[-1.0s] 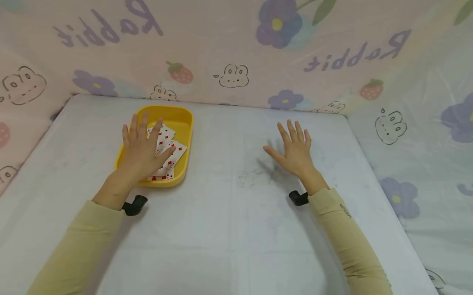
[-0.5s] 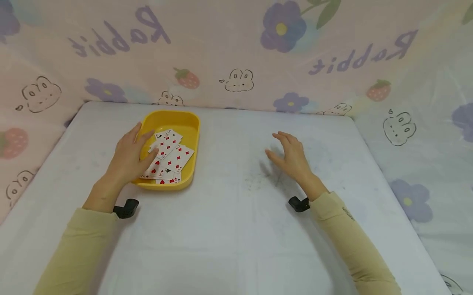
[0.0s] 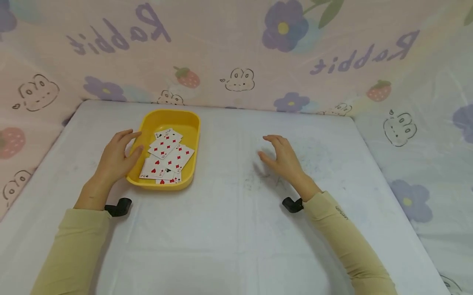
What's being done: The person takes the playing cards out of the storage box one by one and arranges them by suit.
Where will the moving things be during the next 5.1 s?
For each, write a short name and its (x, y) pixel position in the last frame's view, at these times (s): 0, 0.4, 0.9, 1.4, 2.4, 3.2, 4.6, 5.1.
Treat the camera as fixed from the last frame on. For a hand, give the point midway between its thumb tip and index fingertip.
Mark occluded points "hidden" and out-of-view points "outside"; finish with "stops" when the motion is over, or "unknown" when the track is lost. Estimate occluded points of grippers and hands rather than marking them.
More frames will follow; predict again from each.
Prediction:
six of diamonds card: (164, 145) (164, 145) (164, 145) (164, 145) (164, 145) (161, 145) (158, 142) (167, 135)
right hand: (264, 145) (249, 144) (226, 134) (198, 119) (170, 129) (166, 137) (164, 130) (170, 121)

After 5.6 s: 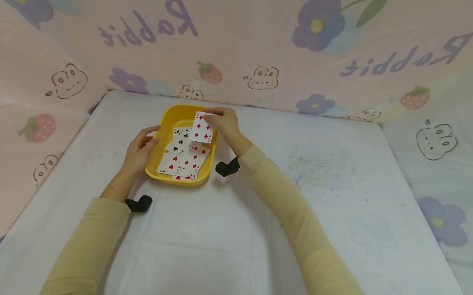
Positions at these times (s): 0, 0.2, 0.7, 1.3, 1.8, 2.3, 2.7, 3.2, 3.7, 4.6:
six of diamonds card: (203, 127) (212, 127) (233, 124) (243, 129) (244, 133) stops
right hand: (206, 113) (215, 112) (236, 111) (247, 117) (247, 123) (245, 126) (236, 118) (209, 115) (189, 130) (186, 151)

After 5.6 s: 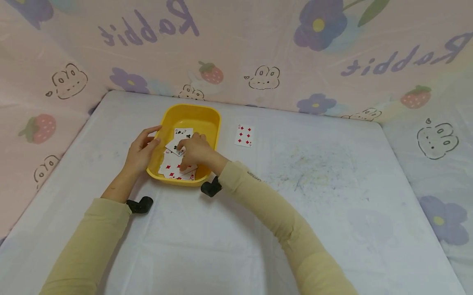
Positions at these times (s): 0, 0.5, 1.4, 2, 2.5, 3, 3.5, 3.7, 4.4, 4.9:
five of diamonds card: (177, 169) (174, 168) (181, 154) (201, 137) (225, 138) (238, 153) (240, 162) (241, 161) (241, 157) (241, 157)
right hand: (179, 161) (181, 169) (179, 145) (205, 128) (232, 129) (246, 145) (247, 155) (247, 156) (238, 142) (210, 124)

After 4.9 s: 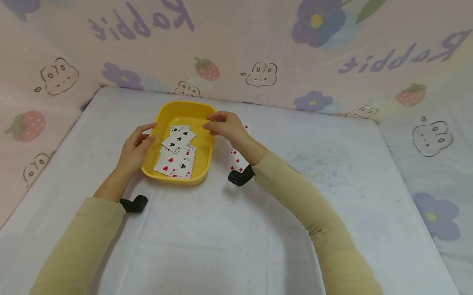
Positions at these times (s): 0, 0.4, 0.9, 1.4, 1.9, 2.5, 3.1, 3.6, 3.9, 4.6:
three of clubs card: (178, 139) (178, 139) (178, 139) (176, 142) (175, 145) (176, 146) (177, 151) (179, 134) (189, 126) (231, 124)
right hand: (206, 122) (188, 124) (181, 127) (182, 132) (185, 137) (187, 136) (186, 137) (189, 123) (195, 113) (233, 113)

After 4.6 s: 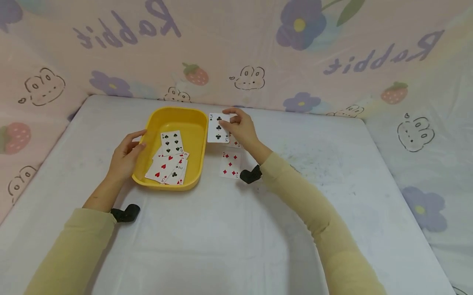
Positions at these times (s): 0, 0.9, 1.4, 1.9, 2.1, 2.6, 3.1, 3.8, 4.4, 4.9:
three of clubs card: (219, 128) (256, 136) stops
two of clubs card: (176, 171) (176, 171) (176, 171) (176, 171) (176, 171) (176, 171) (176, 171) (176, 171) (175, 173) (167, 160)
hearts card with red patterned back: (162, 167) (162, 167) (162, 167) (162, 167) (162, 167) (162, 167) (162, 167) (162, 167) (162, 167) (170, 142)
right hand: (223, 117) (261, 126) (262, 130) (259, 126) (252, 121) (211, 120) (182, 136) (173, 164) (171, 171) (173, 162)

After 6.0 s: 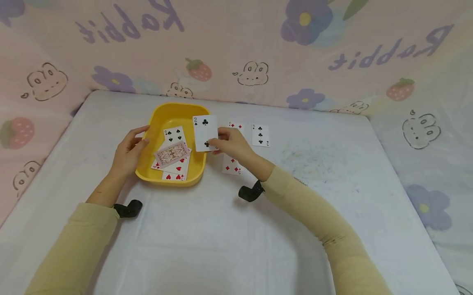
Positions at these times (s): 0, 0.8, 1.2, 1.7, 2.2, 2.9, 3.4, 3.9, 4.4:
two of clubs card: (206, 133) (251, 153) (259, 160) stops
right hand: (210, 139) (258, 155) (266, 164) (267, 170) (259, 161) (202, 135) (166, 141) (159, 154) (166, 158)

